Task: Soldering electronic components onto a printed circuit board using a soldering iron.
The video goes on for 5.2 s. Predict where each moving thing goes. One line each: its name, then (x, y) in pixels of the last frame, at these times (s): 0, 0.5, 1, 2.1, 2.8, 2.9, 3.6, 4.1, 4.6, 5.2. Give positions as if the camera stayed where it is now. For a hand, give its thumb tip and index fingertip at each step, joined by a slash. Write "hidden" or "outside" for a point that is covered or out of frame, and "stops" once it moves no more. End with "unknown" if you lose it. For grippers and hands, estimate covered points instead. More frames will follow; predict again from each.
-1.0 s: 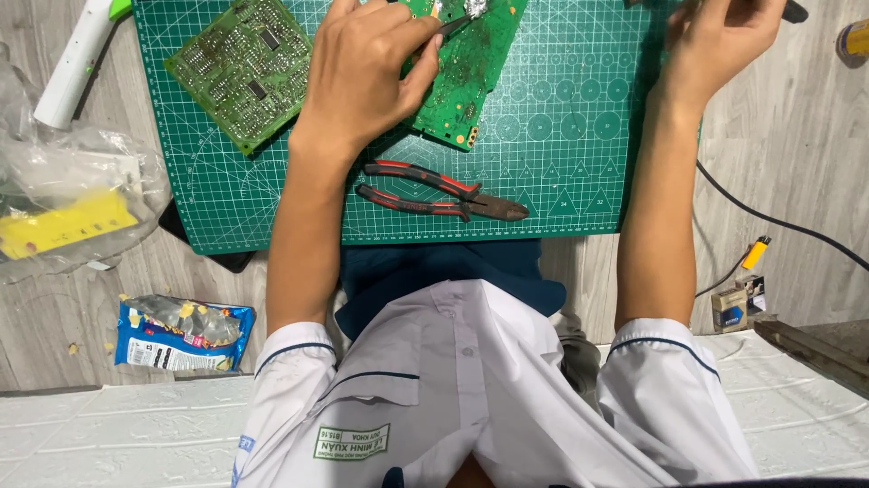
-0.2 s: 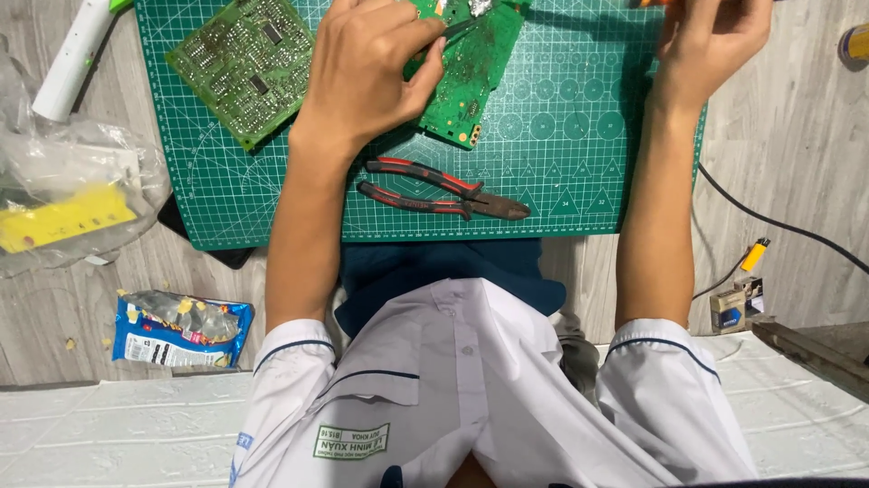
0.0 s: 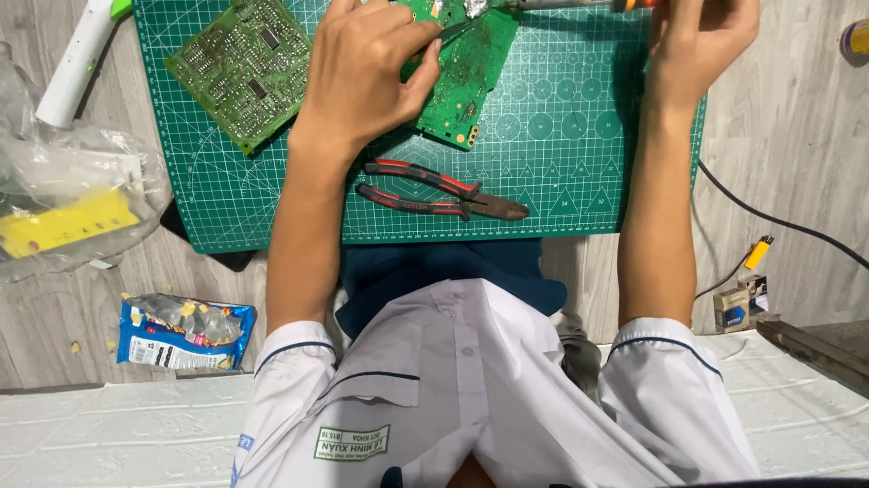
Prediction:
soldering iron with orange and black handle: (627, 4) (612, 5) (608, 7) hidden hidden hidden hidden hidden hidden hidden
black tweezers: (454, 30) (452, 27) (446, 19) (438, 18) (450, 23) stops
small shiny silver lump: (475, 7) (474, 9) (469, 11) hidden (486, 17) stops
left hand: (435, 39)/(430, 34) (435, 37)/(430, 32) (433, 27)/(432, 14) (419, 25)/(423, 22) (427, 32)/(435, 18) (430, 31)/(435, 18) (433, 37)/(435, 25) stops
right hand: outside outside outside outside/(657, 15) outside/(675, 17) outside/(679, 20) outside/(671, 21) stops

